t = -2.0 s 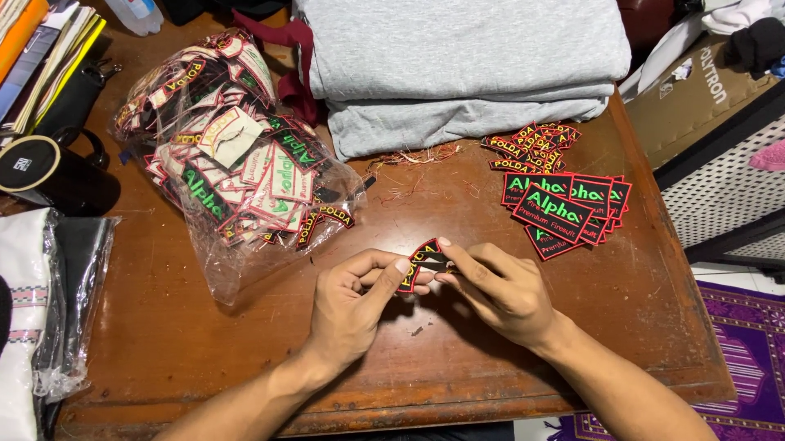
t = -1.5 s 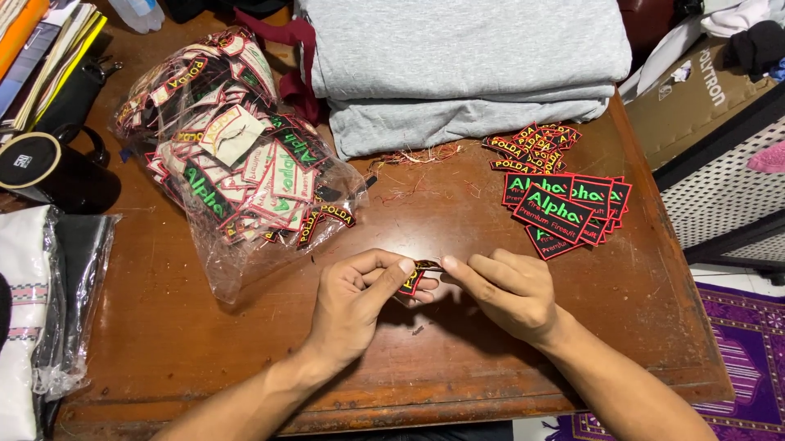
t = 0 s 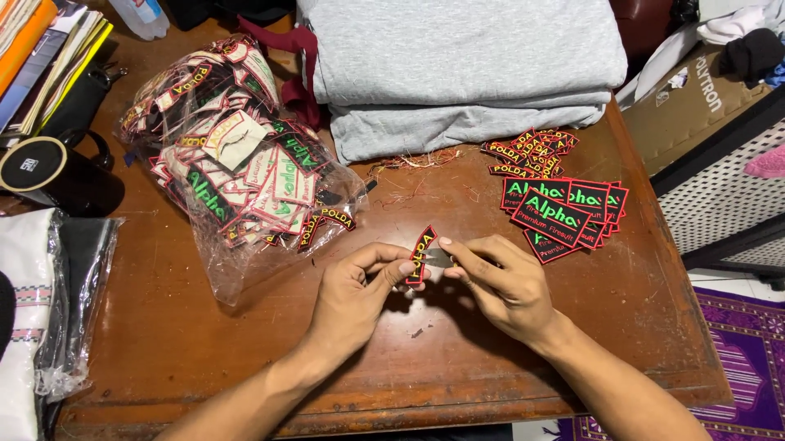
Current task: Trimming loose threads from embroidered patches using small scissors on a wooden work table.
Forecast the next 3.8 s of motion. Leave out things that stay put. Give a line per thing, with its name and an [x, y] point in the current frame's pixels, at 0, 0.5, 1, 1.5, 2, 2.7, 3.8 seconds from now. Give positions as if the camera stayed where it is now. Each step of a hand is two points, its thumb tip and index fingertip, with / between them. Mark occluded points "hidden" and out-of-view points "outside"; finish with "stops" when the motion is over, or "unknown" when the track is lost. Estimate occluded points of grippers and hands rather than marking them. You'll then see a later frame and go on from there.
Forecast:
curved black POLDA patch with red border: [420, 256] [424, 256] [425, 258] [418, 252] [435, 274] [432, 278] [418, 252]
yellow-handled thread snips: [449, 258] [450, 260] [451, 261] [447, 287] [482, 258] [478, 267] [449, 257]
left hand: [415, 260]/[420, 258] [416, 269]/[421, 267] [416, 271]/[421, 269] [409, 262]/[413, 256] [427, 282]/[431, 277] [406, 268]/[423, 260] [412, 261]/[416, 247]
right hand: [449, 266]/[440, 245] [453, 275]/[445, 249] [455, 273]/[447, 252] [451, 298]/[439, 277] [452, 263]/[449, 263] [449, 273]/[447, 274] [449, 268]/[441, 240]

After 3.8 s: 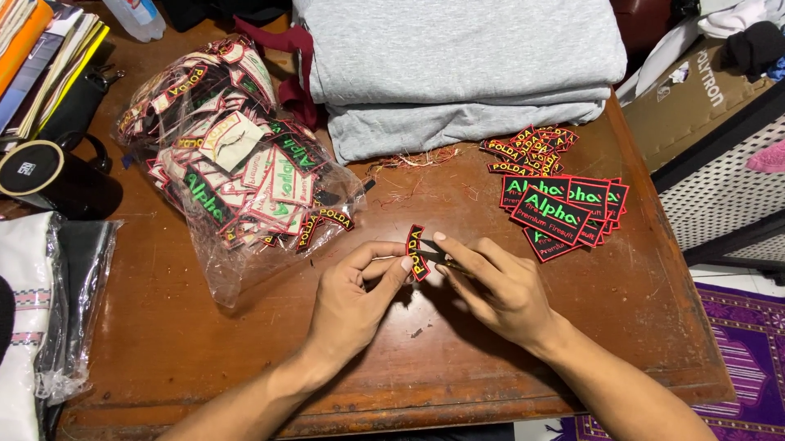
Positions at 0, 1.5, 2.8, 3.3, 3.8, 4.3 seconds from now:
curved black POLDA patch with red border: [416, 252] [405, 262] [410, 262] [415, 263] [414, 269] [418, 269]
yellow-handled thread snips: [446, 257] [461, 263] [441, 275] [444, 269] [442, 276] [444, 267]
left hand: [409, 262]/[413, 248] [396, 244]/[405, 252] [400, 258]/[400, 254] stops
right hand: [447, 268]/[438, 241] [471, 278]/[447, 250] [446, 276]/[435, 267] [440, 273]/[434, 251] [447, 286]/[434, 273] [449, 278]/[435, 256]

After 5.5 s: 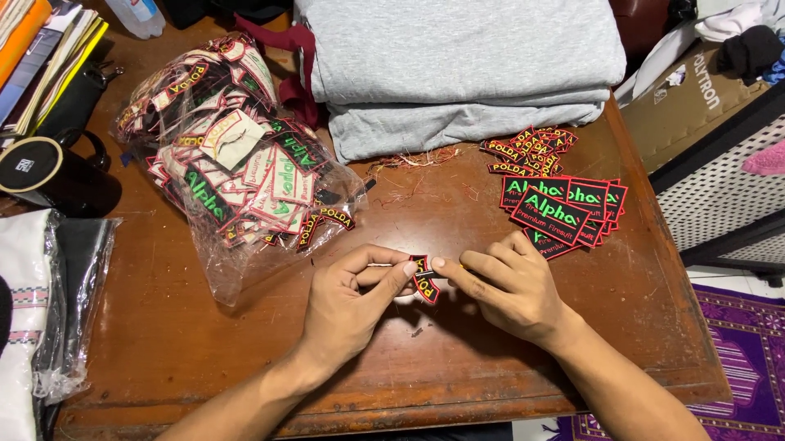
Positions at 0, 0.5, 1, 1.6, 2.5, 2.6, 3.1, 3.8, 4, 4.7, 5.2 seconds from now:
curved black POLDA patch with red border: [422, 279] [418, 272] [419, 275] [419, 277] [420, 281] [421, 281] [418, 274] [431, 299] [430, 298] [436, 275] [435, 279]
yellow-handled thread snips: [442, 273] [444, 279] [443, 275] [441, 274] [438, 277] [439, 277] [442, 285] [463, 267] [468, 271] [485, 256] [479, 259]
left hand: [414, 269]/[412, 270] [406, 261]/[406, 259] [409, 264]/[408, 263] [409, 265]/[409, 264] [412, 269]/[416, 267] [412, 269]/[415, 267] [411, 262]/[413, 256] [429, 285]/[424, 267] [434, 284]/[426, 267] [402, 290]/[426, 261] [433, 285]/[439, 277]
right hand: [454, 281]/[439, 261] [467, 287]/[438, 268] [464, 280]/[437, 262] [453, 281]/[434, 261] [462, 280]/[433, 265] [460, 281]/[432, 266] [450, 290]/[432, 278] [439, 275]/[444, 277] [443, 278]/[440, 279] [464, 259]/[459, 255] [454, 265]/[449, 260]

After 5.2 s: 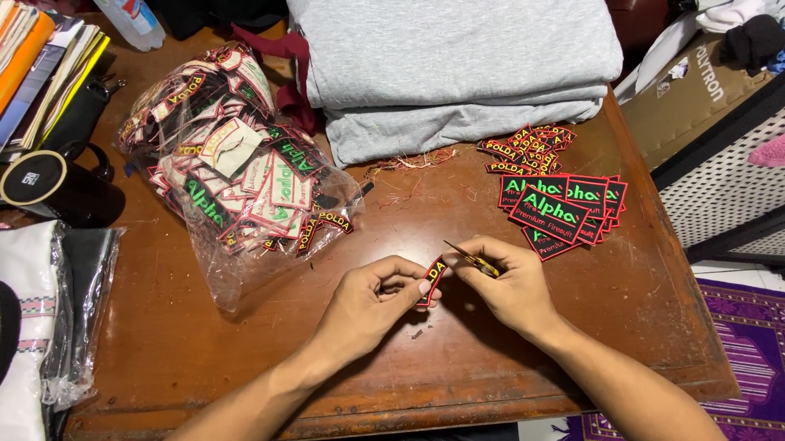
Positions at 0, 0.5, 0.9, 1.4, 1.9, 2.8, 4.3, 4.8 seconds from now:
curved black POLDA patch with red border: [432, 281] [437, 296] [428, 279] [438, 292] [429, 300] [430, 307] [433, 310] [434, 317]
yellow-handled thread snips: [475, 260] [460, 265] [470, 283] [473, 308] [479, 290] [460, 300] [459, 303] [458, 308]
left hand: [429, 286]/[435, 278] [433, 297]/[443, 281] [422, 287]/[425, 276] [428, 294]/[432, 285] [425, 298]/[423, 292] [420, 319]/[423, 301] [421, 320]/[426, 306] [426, 322]/[428, 307]
right hand: [450, 265]/[445, 261] [438, 277]/[439, 292] [438, 294]/[437, 272] [444, 308]/[447, 287] [452, 320]/[453, 275] [456, 314]/[451, 287] [455, 315]/[449, 292] [456, 316]/[450, 295]

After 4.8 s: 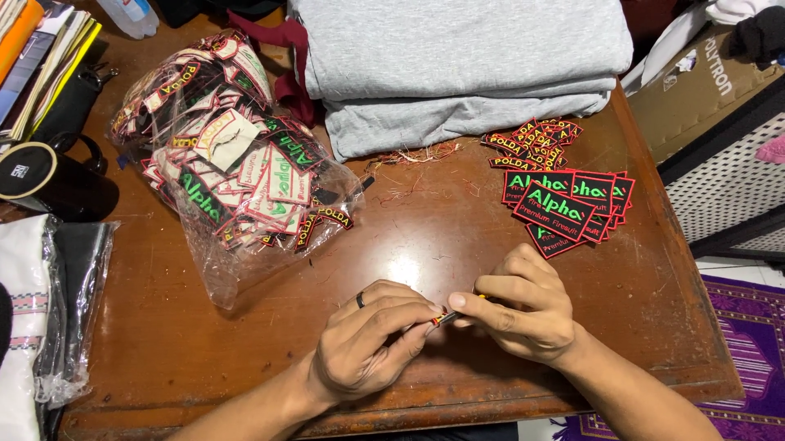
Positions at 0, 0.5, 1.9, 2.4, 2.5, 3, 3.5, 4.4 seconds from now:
curved black POLDA patch with red border: [437, 320] [437, 320] [433, 323] [430, 326] [430, 326] [428, 321] [431, 315] [426, 287]
yellow-handled thread snips: [461, 310] [461, 310] [464, 288] [462, 292] [463, 292] [460, 289] [470, 278] [488, 291]
left hand: [428, 325]/[431, 309] [430, 324]/[432, 311] [435, 312]/[439, 312] [435, 312]/[438, 314] [434, 311]/[440, 312] [433, 308]/[439, 309] [433, 303]/[440, 305] [422, 279]/[423, 278]
right hand: [459, 318]/[453, 296] [459, 316]/[452, 297] [462, 306]/[449, 286] [459, 309]/[446, 289] [463, 307]/[447, 289] [457, 304]/[445, 286] [466, 284]/[451, 278] [451, 291]/[447, 288]

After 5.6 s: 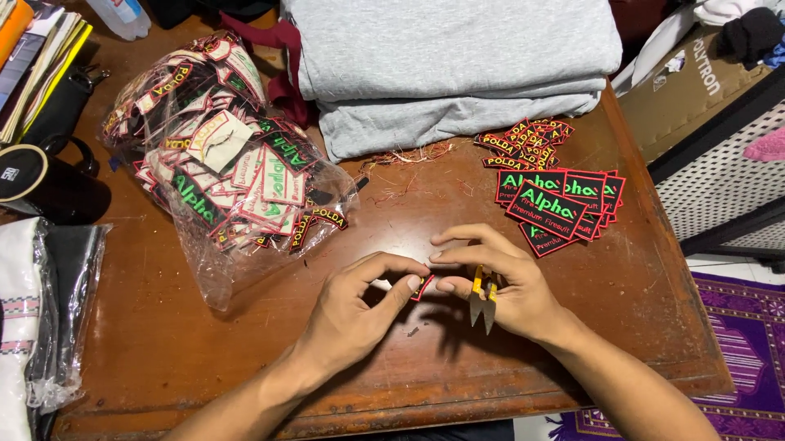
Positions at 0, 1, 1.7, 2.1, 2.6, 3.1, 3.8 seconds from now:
curved black POLDA patch with red border: [422, 287] [431, 291] [430, 287] [430, 277] stops
yellow-handled thread snips: [483, 298] [479, 312] [481, 323] [495, 245] [465, 263] [460, 270] [459, 273]
left hand: [415, 281]/[426, 274] [421, 286]/[423, 284] [420, 298]/[428, 277] [413, 292]/[422, 268] [404, 286]/[410, 269] [405, 291]/[411, 276] [408, 291]/[411, 276]
right hand: [443, 289]/[439, 262] [438, 312]/[434, 279] [442, 301]/[439, 279] [472, 293]/[483, 217] [465, 266]/[463, 255] [459, 271]/[454, 266] [464, 270]/[452, 269]

